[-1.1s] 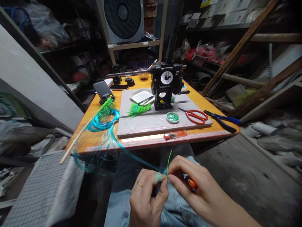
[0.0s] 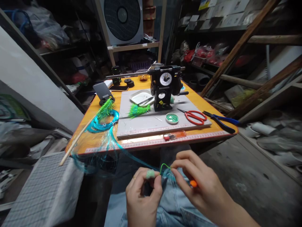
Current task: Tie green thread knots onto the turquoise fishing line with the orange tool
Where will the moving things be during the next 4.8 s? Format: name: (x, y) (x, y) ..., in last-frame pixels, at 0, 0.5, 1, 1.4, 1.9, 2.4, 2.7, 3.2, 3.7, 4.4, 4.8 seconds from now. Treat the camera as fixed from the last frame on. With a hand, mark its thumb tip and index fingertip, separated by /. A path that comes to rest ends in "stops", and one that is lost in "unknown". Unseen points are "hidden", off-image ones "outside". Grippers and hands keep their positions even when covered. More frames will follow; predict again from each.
short green thread: (163, 165) (165, 172) (165, 178) (164, 180) (163, 180) (156, 178) (156, 177) (154, 176) (152, 176) (156, 179) (158, 177)
orange-handled tool: (193, 184) (189, 181) (191, 182) (191, 184) (188, 183) (182, 195) (184, 196) (185, 198) (172, 186) (173, 186) (175, 182)
left hand: (158, 176)/(161, 179) (163, 181)/(169, 179) (160, 179)/(163, 184) (161, 179)/(162, 185) (160, 181)/(162, 186) (154, 172)/(153, 181) (154, 172)/(153, 182) (152, 171)/(151, 180) (151, 171)/(149, 178) (154, 177)/(154, 181) (157, 180)/(160, 185)
right hand: (178, 169)/(173, 170) (171, 175)/(169, 182) (171, 175)/(165, 174) (169, 178)/(165, 182) (166, 181)/(170, 189) (157, 201)/(158, 204) (159, 203)/(163, 212) (160, 209)/(166, 217) (166, 187)/(162, 193) (165, 187)/(154, 182) (171, 188)/(157, 181)

